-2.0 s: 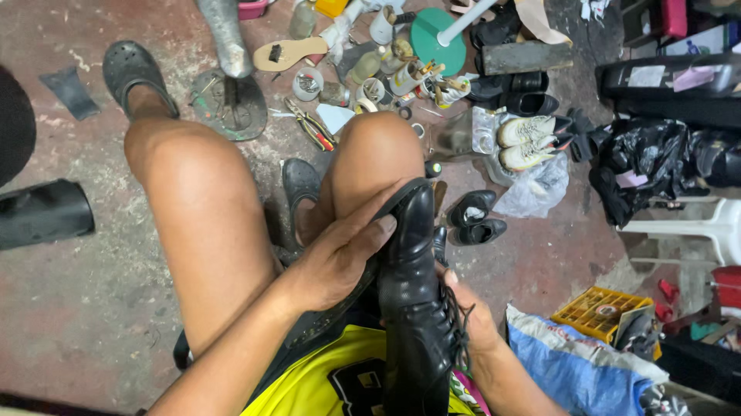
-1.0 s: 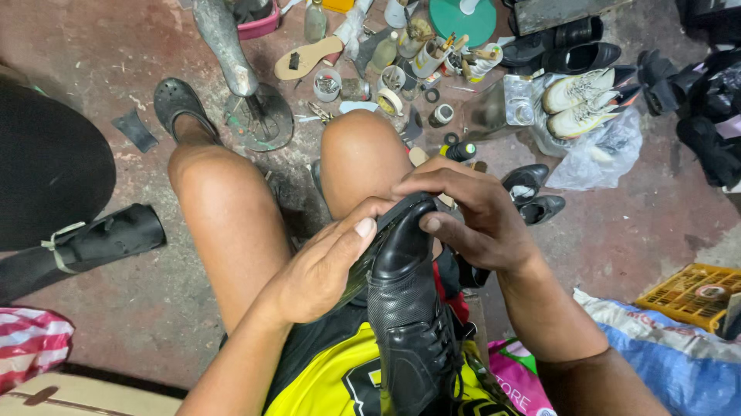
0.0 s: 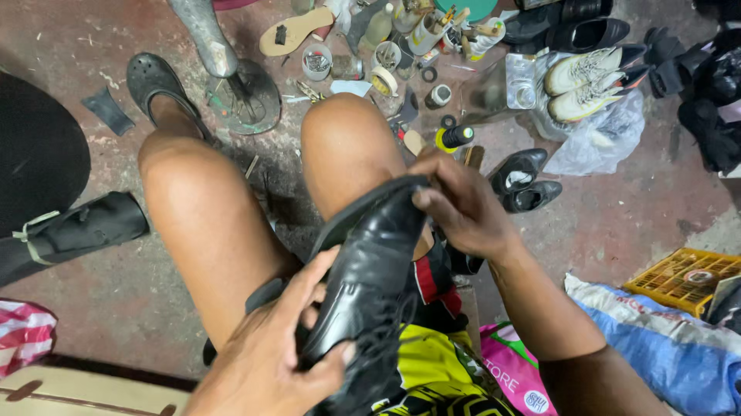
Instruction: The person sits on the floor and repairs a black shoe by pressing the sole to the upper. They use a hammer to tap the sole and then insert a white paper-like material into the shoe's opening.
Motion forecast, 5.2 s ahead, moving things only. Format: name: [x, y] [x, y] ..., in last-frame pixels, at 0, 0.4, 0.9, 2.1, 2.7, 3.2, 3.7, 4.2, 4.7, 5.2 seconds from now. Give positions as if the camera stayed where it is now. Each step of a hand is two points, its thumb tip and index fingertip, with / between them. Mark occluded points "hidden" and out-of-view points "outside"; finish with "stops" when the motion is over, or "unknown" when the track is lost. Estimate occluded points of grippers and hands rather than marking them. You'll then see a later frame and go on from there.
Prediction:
black leather lace-up shoe: [359, 295] [356, 297] [373, 282] [377, 288] [377, 296] [369, 293] [371, 291] [363, 295] [363, 294] [362, 305]
left hand: [342, 359]/[330, 249] [364, 335]/[339, 265] [383, 310]/[377, 269] [384, 296]/[380, 270] [381, 291]/[368, 277] [385, 285]/[370, 277] [386, 278]/[371, 268] [385, 282]/[360, 259] [382, 283]/[362, 256] [355, 295]/[342, 272]
right hand: [416, 196]/[412, 188] [428, 258]/[420, 229] [425, 257]/[407, 248] [423, 271]/[404, 255] [415, 291]/[400, 263] [416, 290]/[402, 263] [411, 258]/[400, 254] [407, 289]/[407, 256] [406, 280]/[402, 254] [417, 283]/[409, 260]

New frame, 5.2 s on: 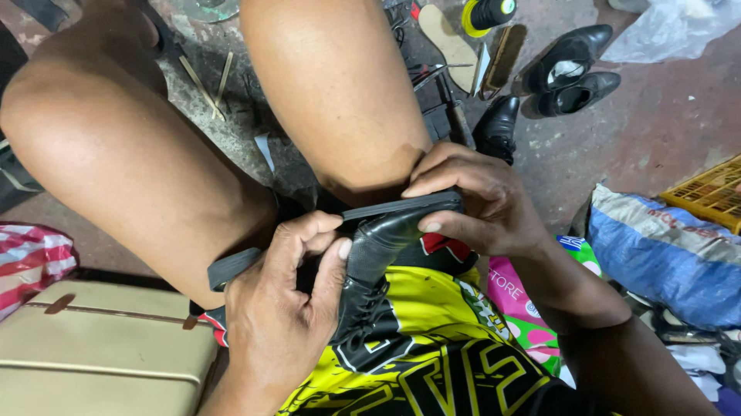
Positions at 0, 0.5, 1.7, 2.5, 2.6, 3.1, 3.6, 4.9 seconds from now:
black leather lace-up shoe: [353, 254] [338, 273] [324, 259] [296, 256] [294, 252] [289, 253] [283, 249] [302, 263]
left hand: [344, 242]/[326, 217] [368, 268]/[340, 254] [304, 348]/[290, 315] [325, 286]/[319, 267] [327, 286]/[319, 266] [326, 287]/[317, 266] [326, 274]/[320, 261] [240, 259]/[253, 220]
right hand: [422, 226]/[413, 198] [405, 253]/[394, 221] [418, 224]/[412, 204] [386, 288]/[374, 248] [386, 284]/[372, 248] [378, 285]/[361, 250] [375, 259]/[359, 230] [485, 384]/[384, 237]

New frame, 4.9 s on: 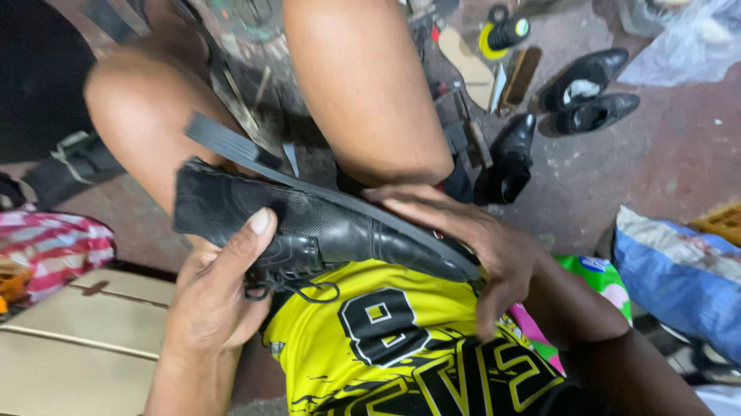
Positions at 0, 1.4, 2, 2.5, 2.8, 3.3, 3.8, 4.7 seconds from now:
black leather lace-up shoe: [318, 225] [299, 221] [292, 239] [295, 249] [295, 253] [276, 253] [281, 258] [287, 256]
left hand: [263, 220]/[277, 189] [316, 218]/[175, 126] [277, 233]/[249, 201] [270, 223]/[246, 205] [282, 230]/[245, 216] [271, 240]/[164, 179] [247, 230]/[156, 167] [257, 230]/[230, 203]
right hand: [482, 348]/[395, 205] [312, 200]/[306, 177] [291, 200]/[297, 189] [293, 208]/[298, 195] [298, 216]/[302, 204] [297, 230]/[280, 193] [277, 219]/[273, 203] [290, 220]/[279, 209]

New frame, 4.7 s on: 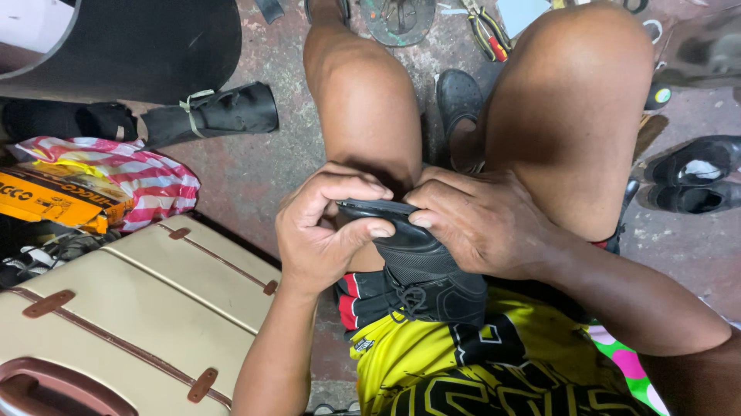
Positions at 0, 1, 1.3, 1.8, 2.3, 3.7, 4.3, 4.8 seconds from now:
left hand: [391, 222]/[371, 192] [382, 240]/[362, 206] [341, 233]/[324, 203] [351, 235]/[318, 183] [417, 266]/[398, 229] [402, 265]/[361, 228] [388, 265]/[367, 223] [389, 255]/[368, 216]
right hand: [414, 221]/[409, 208] [420, 247]/[403, 209] [431, 243]/[402, 201] [429, 246]/[397, 199] [435, 229]/[398, 205] [434, 245]/[400, 214] [429, 258]/[394, 222] [429, 247]/[396, 216]

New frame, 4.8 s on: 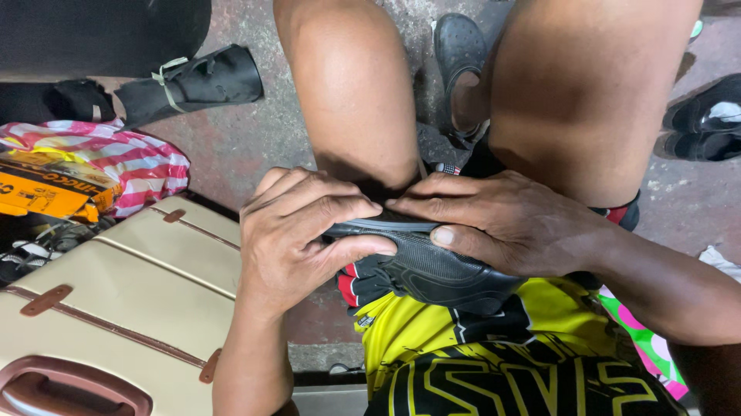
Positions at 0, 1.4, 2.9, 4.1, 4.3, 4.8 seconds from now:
black leather lace-up shoe: [411, 252] [437, 254] [413, 265] [411, 202] [415, 194] [433, 196]
left hand: [390, 249]/[365, 208] [426, 258]/[421, 231] [407, 254]/[386, 213] [437, 184]/[445, 183] [427, 180]/[435, 174] [407, 215]/[384, 185]
right hand: [433, 236]/[395, 203] [449, 222]/[417, 196] [445, 250]/[402, 209] [497, 193]/[464, 101] [490, 189]/[458, 125] [473, 168]/[453, 117]

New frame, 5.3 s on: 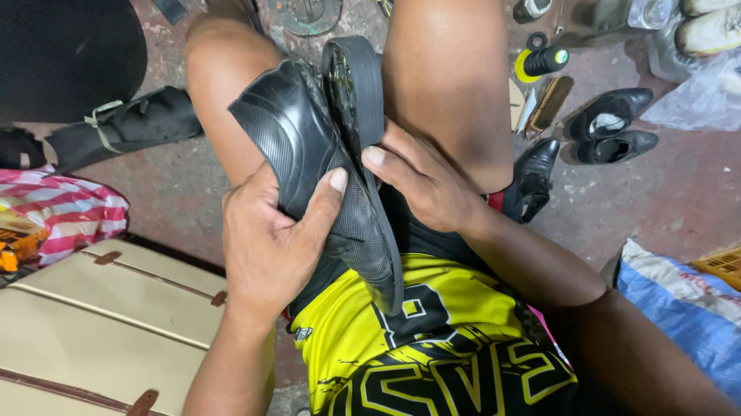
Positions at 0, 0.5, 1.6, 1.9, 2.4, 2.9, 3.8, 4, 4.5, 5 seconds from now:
black leather lace-up shoe: [330, 173] [321, 173] [417, 195] [411, 190] [402, 167] [416, 162] [410, 149] [410, 143] [396, 154] [383, 162]
left hand: [336, 174]/[327, 171] [340, 175]/[326, 172] [260, 141]/[313, 82] [319, 148]/[335, 61] [397, 135]/[352, 61] [369, 119]/[353, 61] [337, 104]/[353, 60] [345, 90]/[351, 57] [328, 89]/[347, 44] [307, 131]/[342, 60]
right hand: [372, 152]/[346, 121] [365, 161]/[347, 117] [419, 165]/[346, 191] [415, 145]/[375, 161] [413, 200]/[436, 141] [410, 175]/[423, 141] [400, 160]/[409, 121] [393, 145]/[414, 131] [411, 124]/[384, 115] [464, 144]/[462, 133]

